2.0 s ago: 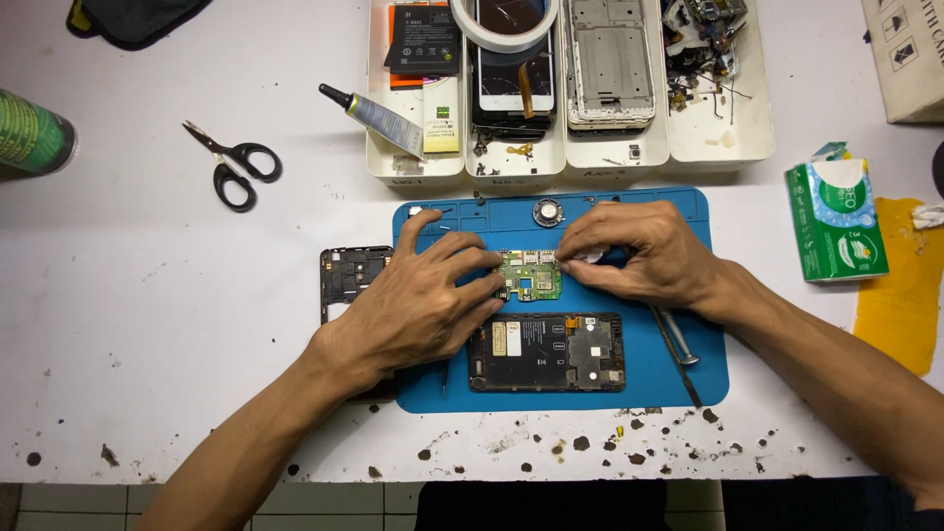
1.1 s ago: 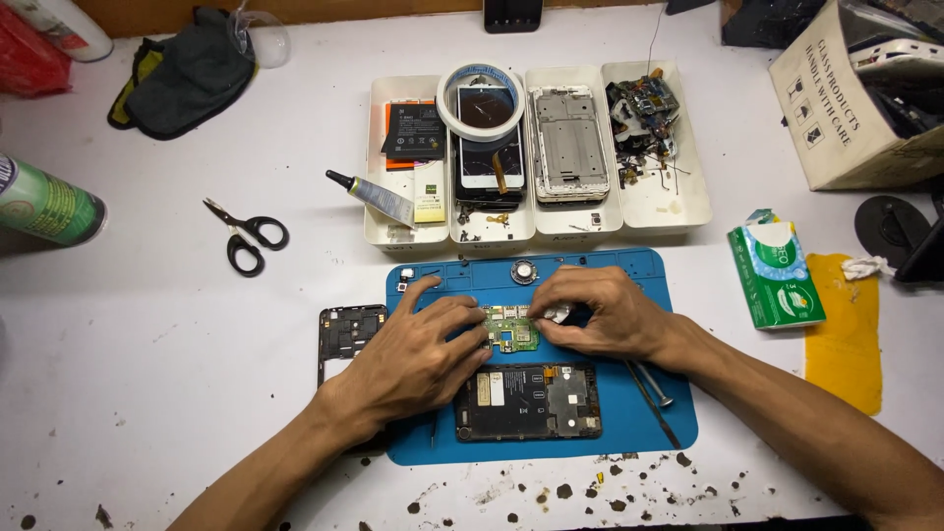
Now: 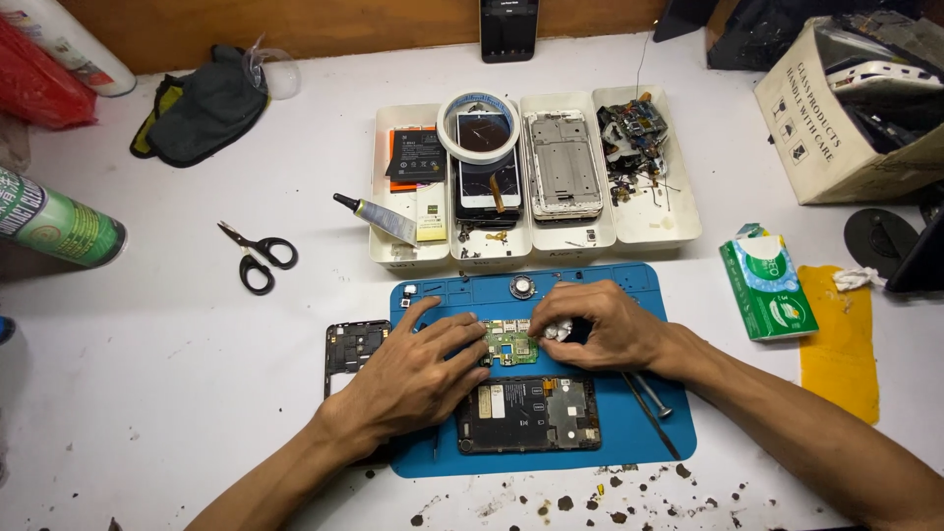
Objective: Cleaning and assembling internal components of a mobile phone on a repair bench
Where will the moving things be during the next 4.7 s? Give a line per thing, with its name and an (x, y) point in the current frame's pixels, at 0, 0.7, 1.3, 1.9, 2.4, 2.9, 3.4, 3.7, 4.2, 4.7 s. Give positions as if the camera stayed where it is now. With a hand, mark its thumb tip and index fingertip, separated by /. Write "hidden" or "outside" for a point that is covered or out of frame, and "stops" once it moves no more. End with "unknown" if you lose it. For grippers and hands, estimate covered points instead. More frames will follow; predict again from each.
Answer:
crumpled white tissue: (558, 330) (555, 322) (555, 325) (555, 304) (551, 317) (552, 314) (554, 311) (554, 308) (554, 318) (554, 307)
right hand: (539, 341)/(530, 336) (535, 335)/(528, 324) (538, 330)/(528, 328) (542, 314)/(533, 303) (538, 321)/(529, 314) (536, 318)/(528, 312) (536, 315)/(530, 311) (536, 311)/(532, 306) (535, 323)/(529, 318) (538, 309)/(534, 303)

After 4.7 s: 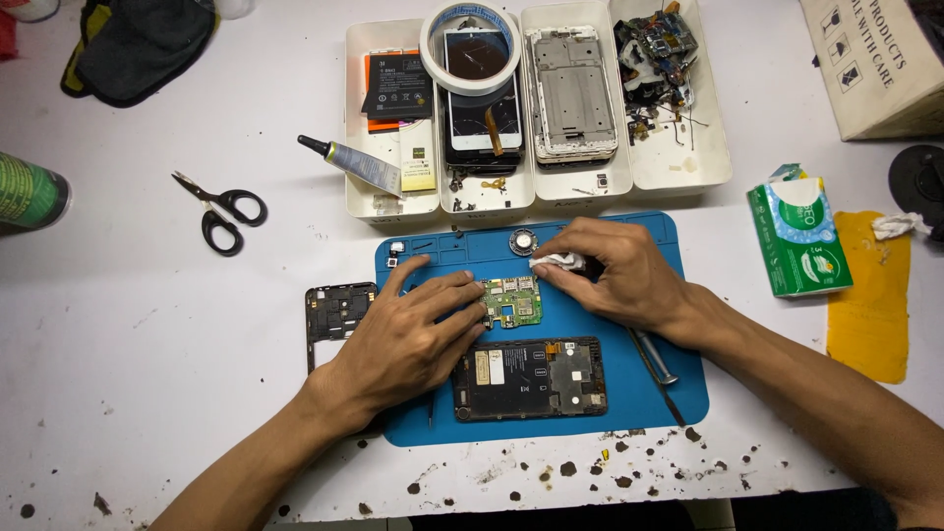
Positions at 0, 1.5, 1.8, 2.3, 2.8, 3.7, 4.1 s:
left hand: (481, 328)/(487, 312) (480, 324)/(489, 314) (478, 323)/(488, 313) (483, 324)/(502, 303) (500, 321)/(515, 304) stops
right hand: (540, 263)/(536, 257) (538, 274)/(532, 266) (537, 282)/(531, 276) (541, 263)/(538, 249) (542, 283)/(536, 278) stops

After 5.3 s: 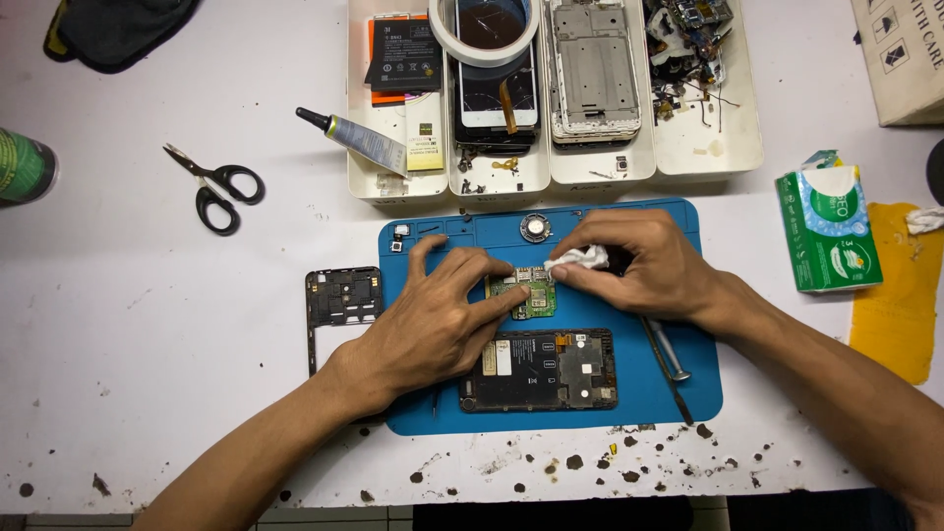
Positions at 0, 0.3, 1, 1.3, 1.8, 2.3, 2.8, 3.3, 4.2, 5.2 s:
crumpled white tissue: (580, 258) (581, 246) (575, 271) (581, 258) (576, 271) (576, 263) (576, 258) (578, 261) (581, 284) (577, 263)
right hand: (554, 266)/(550, 261) (556, 254)/(551, 246) (555, 279)/(546, 273) (556, 267)/(550, 259) (554, 279)/(546, 276) (555, 270)/(547, 265) (554, 264)/(548, 256) (554, 265)/(550, 260) (557, 293)/(549, 287) (558, 266)/(552, 260)

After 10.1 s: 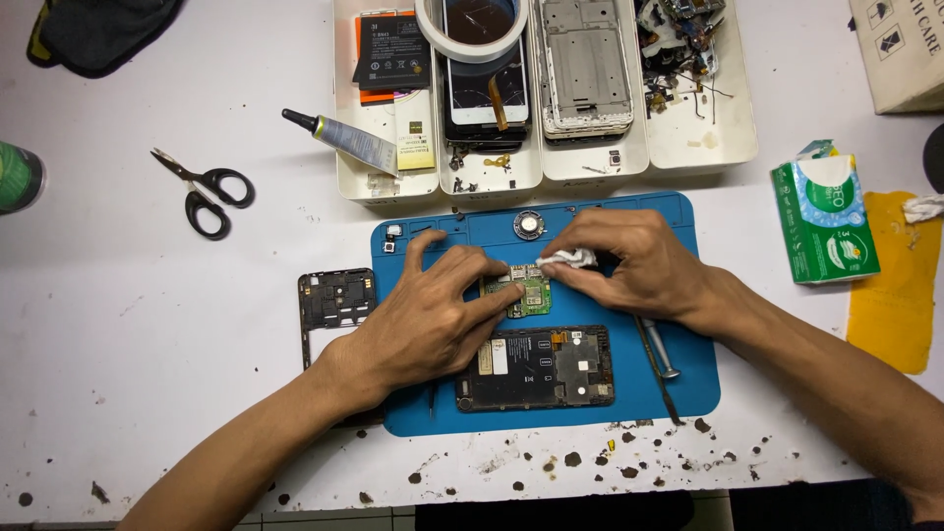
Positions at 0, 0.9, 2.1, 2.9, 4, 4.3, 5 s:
crumpled white tissue: (569, 258) (571, 269) (573, 261) (571, 268) (606, 206) (602, 197) (599, 218)
left hand: (499, 310)/(516, 294) (498, 310)/(517, 294) (500, 311)/(517, 293) (499, 311)/(516, 293) (496, 308)/(504, 289) (437, 251)/(451, 225) (428, 248)/(434, 237)
right hand: (550, 263)/(543, 258) (549, 278)/(541, 272) (551, 270)/(544, 264) (551, 276)/(545, 272) (582, 218)/(577, 194) (610, 194)/(585, 175) (588, 230)/(582, 201)

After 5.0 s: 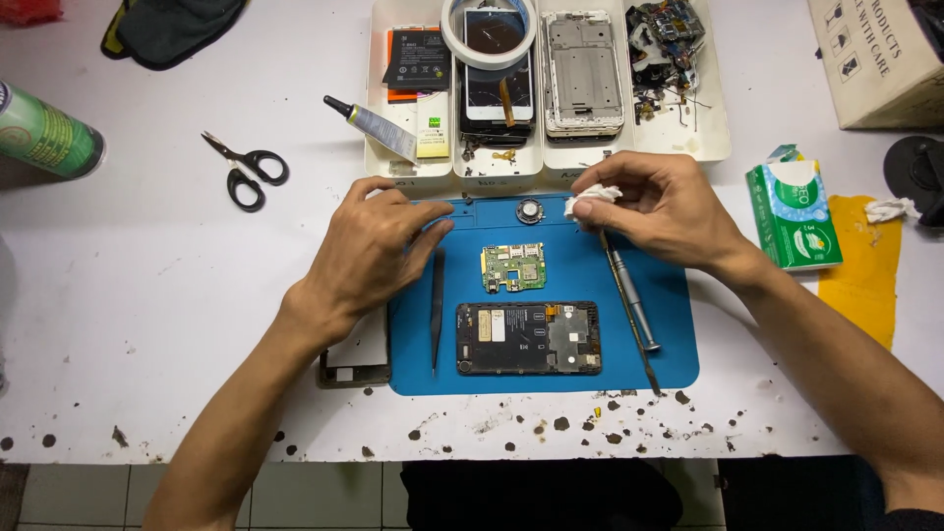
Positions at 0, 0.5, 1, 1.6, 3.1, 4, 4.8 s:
crumpled white tissue: (592, 198) (539, 231) (507, 250) (506, 244) (511, 253) (512, 242) (514, 253)
left hand: (440, 221)/(446, 212) (471, 277)/(503, 273) (475, 277)/(503, 277) (475, 278)/(500, 277) (471, 287)/(502, 281) stops
right hand: (581, 208)/(577, 183) (538, 236)/(525, 224) (518, 247)/(510, 247) (514, 240)/(502, 237) (522, 248)/(504, 243) (524, 238)/(507, 235) (528, 249)/(510, 248)

